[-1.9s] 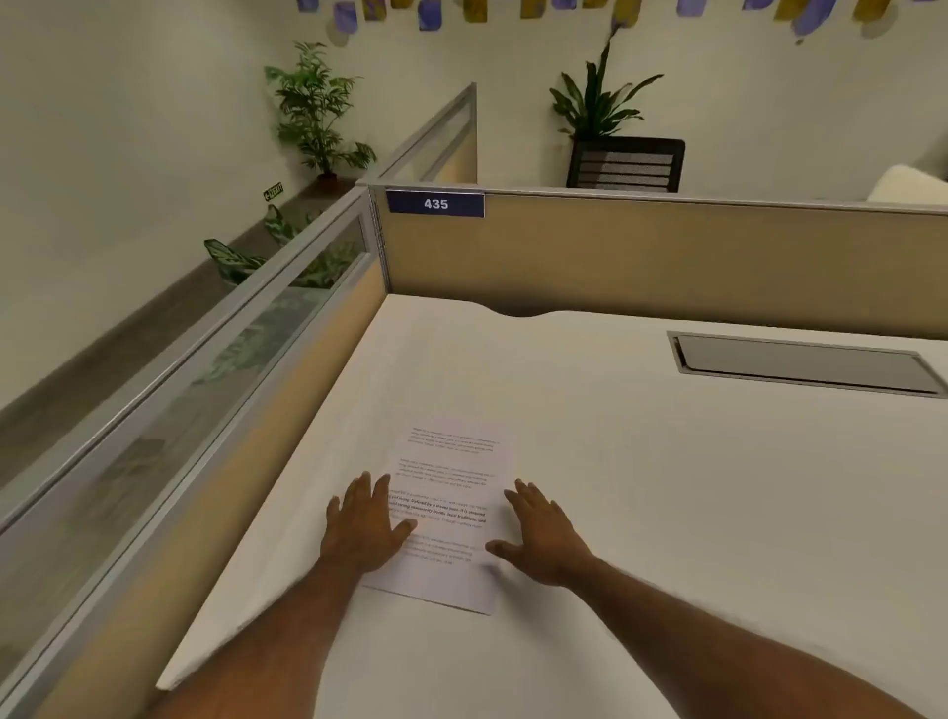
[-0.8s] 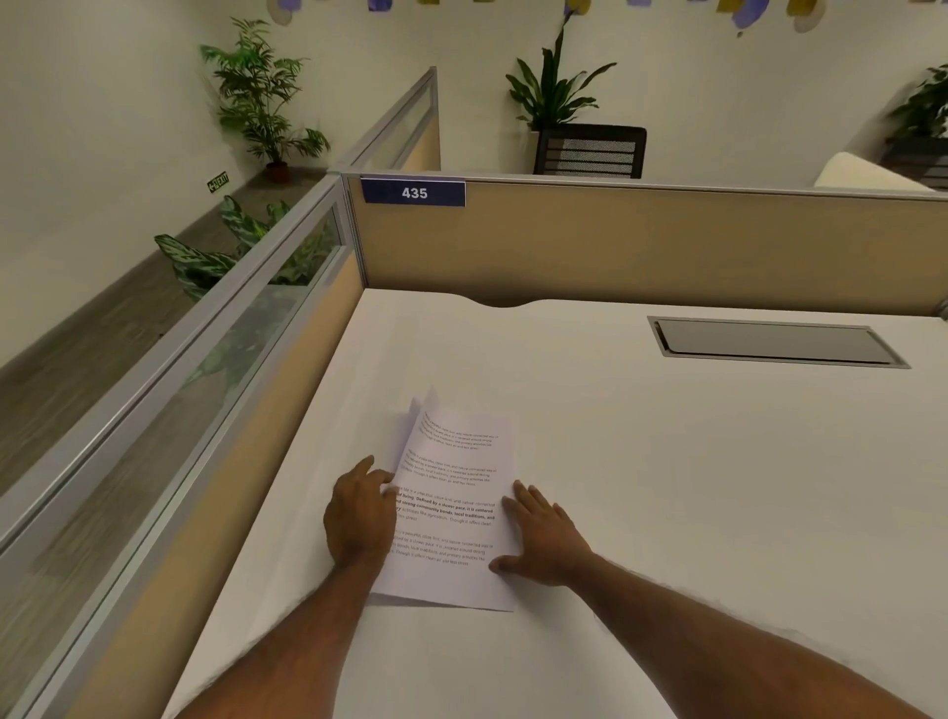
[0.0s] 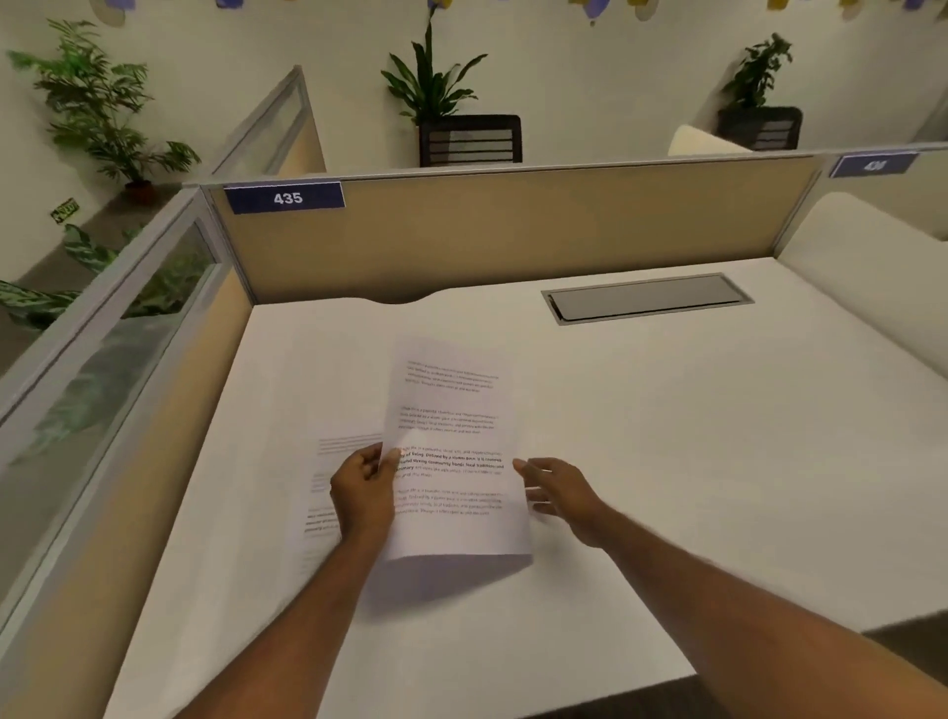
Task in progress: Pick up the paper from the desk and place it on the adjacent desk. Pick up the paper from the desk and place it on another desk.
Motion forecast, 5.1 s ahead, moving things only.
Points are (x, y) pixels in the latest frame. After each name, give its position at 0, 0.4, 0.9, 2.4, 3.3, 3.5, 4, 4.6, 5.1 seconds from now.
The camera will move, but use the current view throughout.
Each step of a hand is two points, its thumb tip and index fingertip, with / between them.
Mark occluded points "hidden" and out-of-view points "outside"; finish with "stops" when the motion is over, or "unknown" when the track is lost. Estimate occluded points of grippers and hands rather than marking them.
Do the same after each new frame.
printed white paper sheet: (455, 454) (575, 442) (713, 426) (830, 430) (836, 417) stops
left hand: (396, 453)/(387, 450) (530, 436)/(513, 432) (673, 440)/(649, 419) (857, 475)/(814, 436) (765, 462)/(710, 423) (695, 469)/(645, 429) (515, 513)/(471, 465) (371, 553)/(317, 516) (337, 547)/(292, 518)
right hand: (512, 463)/(520, 470) (646, 475)/(646, 467) (803, 444)/(798, 439) (917, 437)/(918, 412) (818, 428)/(806, 397) (754, 437)/(739, 402) (582, 478)/(574, 431) (458, 522)/(450, 467) (424, 559)/(423, 503)

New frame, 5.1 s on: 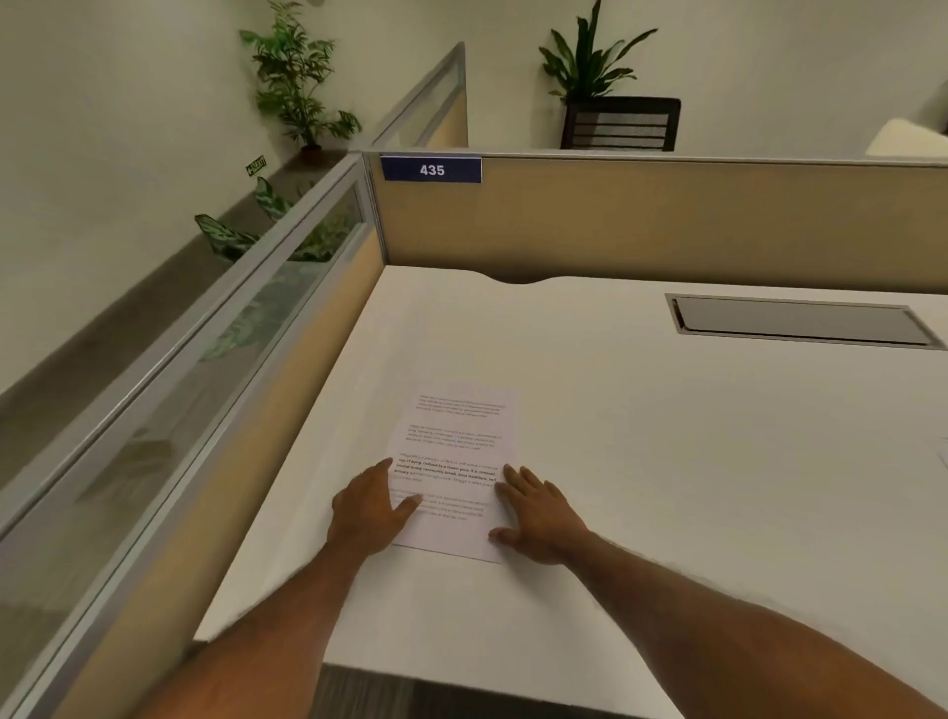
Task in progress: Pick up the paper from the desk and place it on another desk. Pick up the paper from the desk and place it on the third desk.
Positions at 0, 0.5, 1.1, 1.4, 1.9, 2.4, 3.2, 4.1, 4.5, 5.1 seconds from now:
printed white paper sheet: (450, 467) (455, 465) (496, 429) (577, 442) (761, 499) (849, 510) (845, 503) stops
left hand: (417, 492)/(385, 457) (399, 472)/(398, 471) (434, 455)/(435, 454) (520, 466)/(520, 462) (706, 523)/(681, 475) (819, 573)/(786, 509) (750, 524)/(713, 461) (425, 499)/(390, 458) (412, 487)/(407, 452) (388, 467)/(392, 460)
right hand: (491, 527)/(499, 476) (490, 532)/(501, 473) (549, 467)/(556, 473) (633, 491)/(642, 479) (842, 554)/(847, 542) outside (835, 531)/(848, 482) (491, 528)/(498, 477) (489, 535)/(497, 483) (495, 507)/(528, 457)

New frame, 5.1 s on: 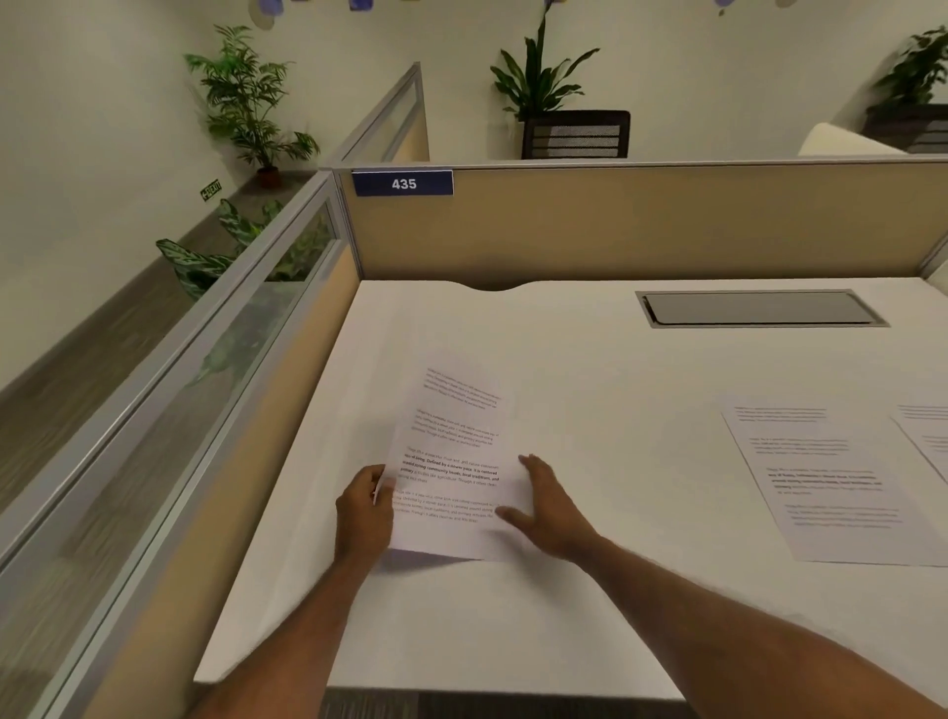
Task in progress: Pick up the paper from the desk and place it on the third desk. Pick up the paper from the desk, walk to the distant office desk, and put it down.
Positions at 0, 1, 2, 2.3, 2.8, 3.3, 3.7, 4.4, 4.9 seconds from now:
printed white paper sheet: (927, 442) (927, 442) (927, 442) (927, 442) (927, 442) (927, 442) (927, 442) outside outside
printed white paper sheet: (452, 463) (627, 476) (618, 460) stops
left hand: (387, 478)/(390, 472) (588, 529)/(579, 482) (611, 509)/(593, 459) (667, 517)/(638, 462) (912, 560)/(830, 490) outside/(932, 446) outside/(932, 445) outside/(911, 439) outside
right hand: (498, 508)/(524, 456) (695, 498)/(708, 477) (716, 530)/(736, 487) (789, 557)/(810, 510) outside outside outside outside outside

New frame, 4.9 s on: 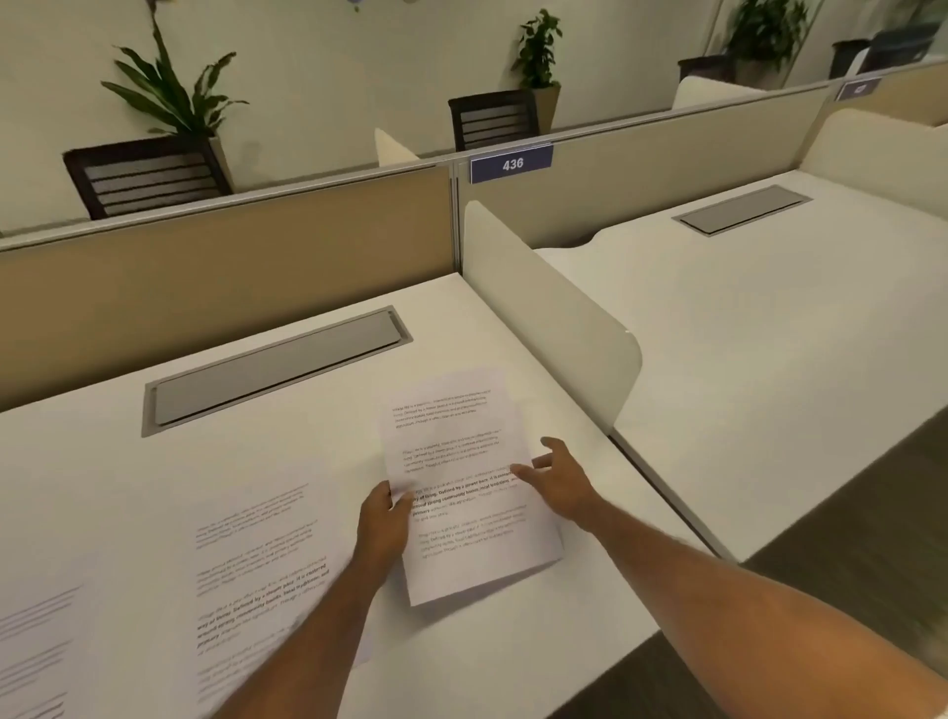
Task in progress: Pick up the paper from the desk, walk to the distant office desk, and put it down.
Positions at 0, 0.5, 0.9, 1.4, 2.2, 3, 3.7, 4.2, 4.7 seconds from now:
printed white paper sheet: (465, 482) (567, 512) (725, 527) outside outside outside outside outside outside
left hand: (408, 497)/(414, 483) (508, 500)/(519, 489) (673, 496)/(676, 490) (922, 485)/(913, 488) outside outside outside outside outside
right hand: (510, 468)/(538, 445) (625, 526)/(623, 515) (797, 561)/(792, 548) outside outside outside outside outside outside

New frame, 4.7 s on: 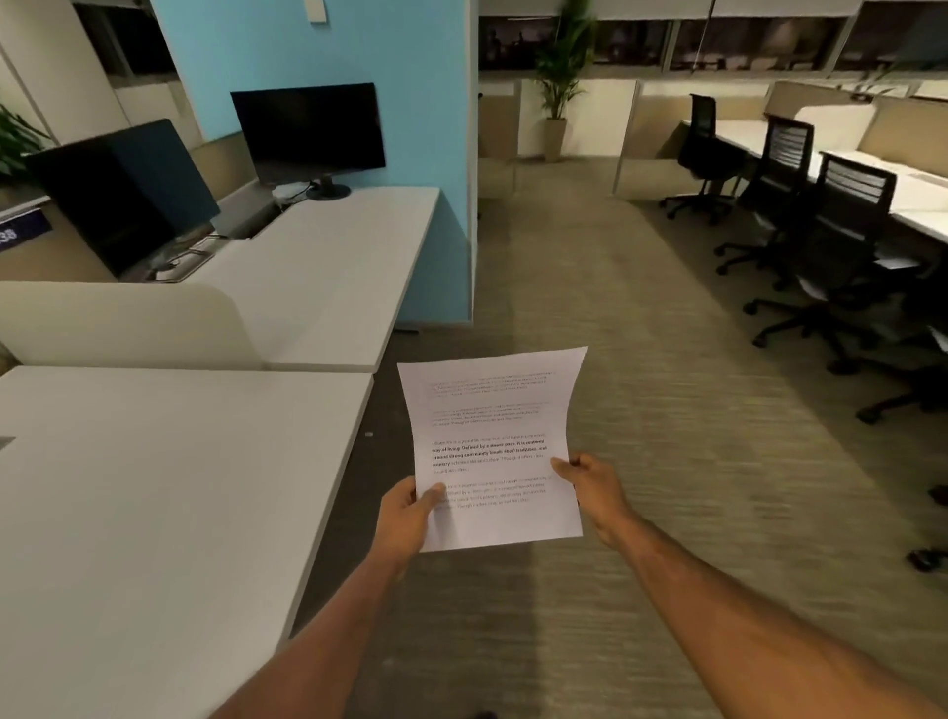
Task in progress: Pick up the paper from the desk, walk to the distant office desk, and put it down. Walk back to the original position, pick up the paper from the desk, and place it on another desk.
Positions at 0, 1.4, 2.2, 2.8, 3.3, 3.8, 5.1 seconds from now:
printed white paper sheet: (495, 449) (389, 257) (341, 257) (338, 264) (327, 258) (327, 258) hidden
left hand: (438, 485)/(441, 482) (355, 237)/(358, 245) (336, 243)/(315, 246) (352, 241)/(322, 244) (356, 252)/(321, 265) (407, 301)/(378, 328) (465, 631)/outside
right hand: (553, 465)/(552, 473) (418, 231)/(419, 235) (357, 224)/(358, 224) (357, 230)/(351, 231) (346, 245)/(325, 241) (373, 285)/(338, 283) (375, 633)/outside

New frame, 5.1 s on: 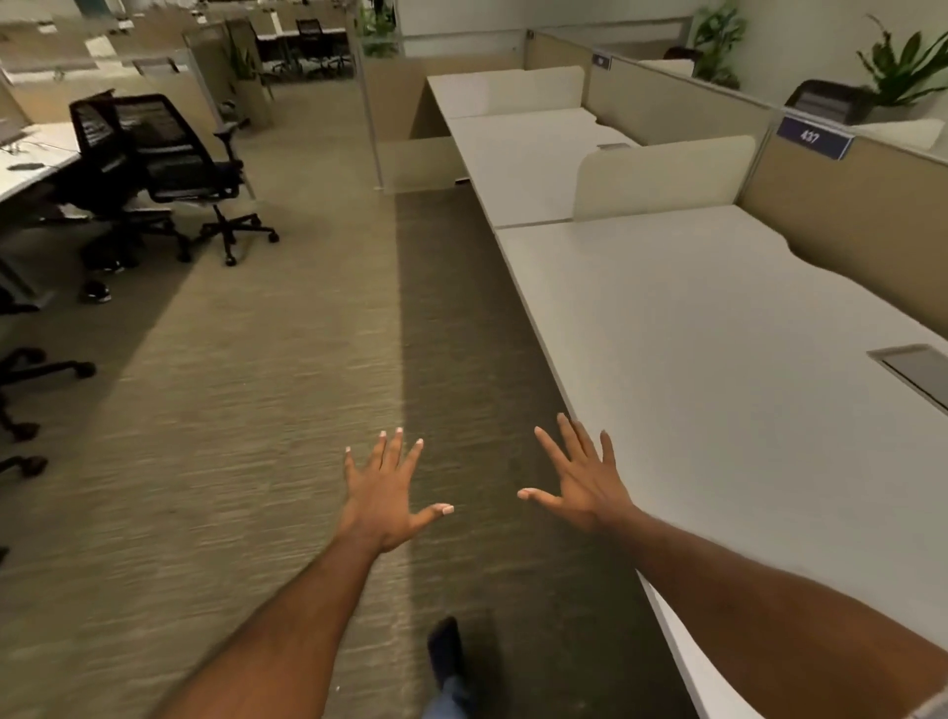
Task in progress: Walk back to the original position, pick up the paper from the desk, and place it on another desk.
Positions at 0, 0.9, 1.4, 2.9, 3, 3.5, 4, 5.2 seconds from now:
left hand: (451, 502)/(417, 436) (418, 254)/(400, 238) (411, 193)/(394, 184) (412, 113)/(406, 110) (413, 112)/(407, 109) (423, 98)/(423, 97) (439, 85)/(442, 83) (472, 87)/(474, 91)
right hand: (523, 486)/(539, 425) (459, 253)/(473, 236) (446, 197)/(456, 185) (432, 121)/(441, 116) (433, 119)/(442, 114) (438, 103)/(448, 101) (452, 95)/(464, 95) (467, 94)/(481, 95)

